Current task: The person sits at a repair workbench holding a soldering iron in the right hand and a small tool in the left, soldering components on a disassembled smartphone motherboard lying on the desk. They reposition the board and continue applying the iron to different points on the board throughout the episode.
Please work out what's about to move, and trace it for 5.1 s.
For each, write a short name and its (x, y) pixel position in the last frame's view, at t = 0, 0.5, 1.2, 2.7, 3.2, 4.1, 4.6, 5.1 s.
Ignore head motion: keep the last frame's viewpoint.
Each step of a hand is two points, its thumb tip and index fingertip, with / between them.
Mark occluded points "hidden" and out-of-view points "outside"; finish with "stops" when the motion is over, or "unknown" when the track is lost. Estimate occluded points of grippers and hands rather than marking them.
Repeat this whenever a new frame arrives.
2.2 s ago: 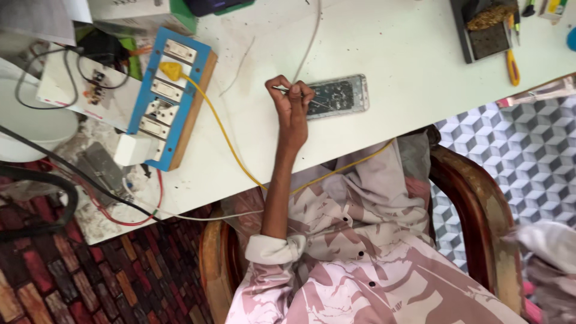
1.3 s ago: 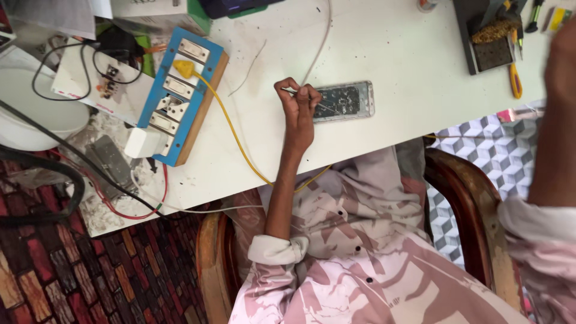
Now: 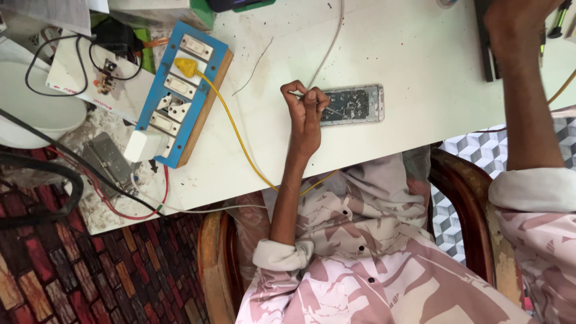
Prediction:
yellow soldering iron: hidden hidden (440, 91) (423, 114) (424, 108) (422, 105) stops
right hand: outside outside/(554, 16) (476, 81)/(455, 92) (445, 98)/(438, 114) (445, 94)/(439, 109) (444, 91)/(434, 105) (446, 89)/(440, 103) (447, 88)/(440, 97)

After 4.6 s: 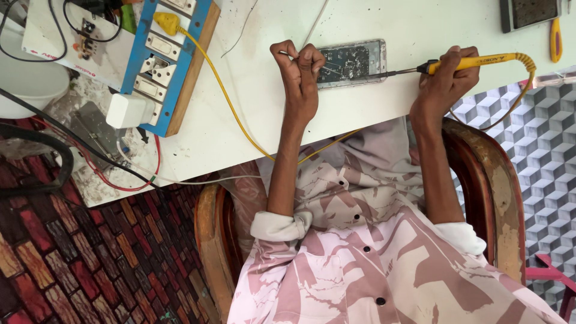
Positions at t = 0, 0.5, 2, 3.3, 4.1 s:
yellow soldering iron: (431, 67) (432, 64) (430, 61) (429, 52) (435, 60)
right hand: (457, 48)/(449, 65) (457, 47)/(449, 58) (457, 43)/(446, 58) (454, 39)/(447, 50) (464, 48)/(456, 57)

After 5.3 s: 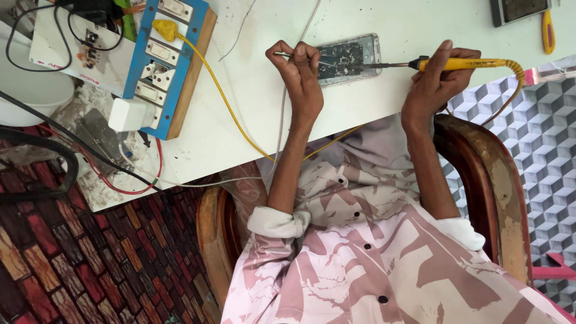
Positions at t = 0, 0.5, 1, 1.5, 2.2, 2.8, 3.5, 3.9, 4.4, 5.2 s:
yellow soldering iron: (423, 64) (419, 50) (421, 44) (430, 52) stops
metal tweezers: (303, 59) (295, 55) (298, 45) (302, 46) (305, 52) (311, 52) (306, 49) (311, 42) (313, 51) (310, 51)
left hand: (298, 47)/(296, 53) (282, 45)/(282, 53) (283, 32)/(285, 33) (287, 35)/(290, 36) (299, 38)/(300, 38) (306, 40)/(306, 40) (292, 35)/(298, 35) (301, 28)/(313, 34) (307, 42)/(299, 22) (302, 41)/(308, 28)
right hand: (448, 45)/(442, 56) (445, 28)/(437, 38) (447, 25)/(439, 35) (458, 36)/(448, 47) (453, 39)/(445, 53) (452, 36)/(443, 49) (450, 39)/(442, 54) (453, 37)/(444, 52) stops

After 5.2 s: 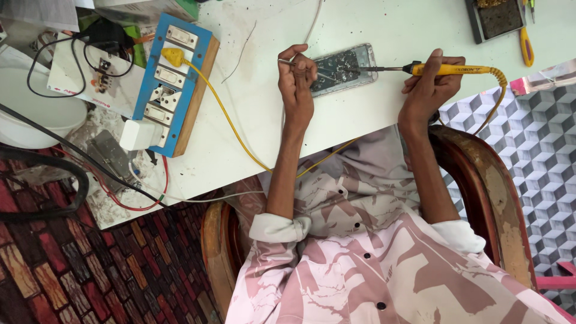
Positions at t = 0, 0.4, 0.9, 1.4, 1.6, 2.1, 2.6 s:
left hand: (299, 62)/(305, 49) (297, 56)/(304, 55) (310, 50)/(316, 46) (310, 57)/(313, 51) (305, 58)/(308, 53) (299, 60)/(302, 57) (298, 53)/(301, 51)
right hand: (439, 51)/(432, 65) (436, 52)/(431, 68) (435, 54)/(432, 69) (437, 56)/(431, 71) (436, 56)/(430, 72) (433, 56)/(429, 69) (428, 60)/(426, 73)

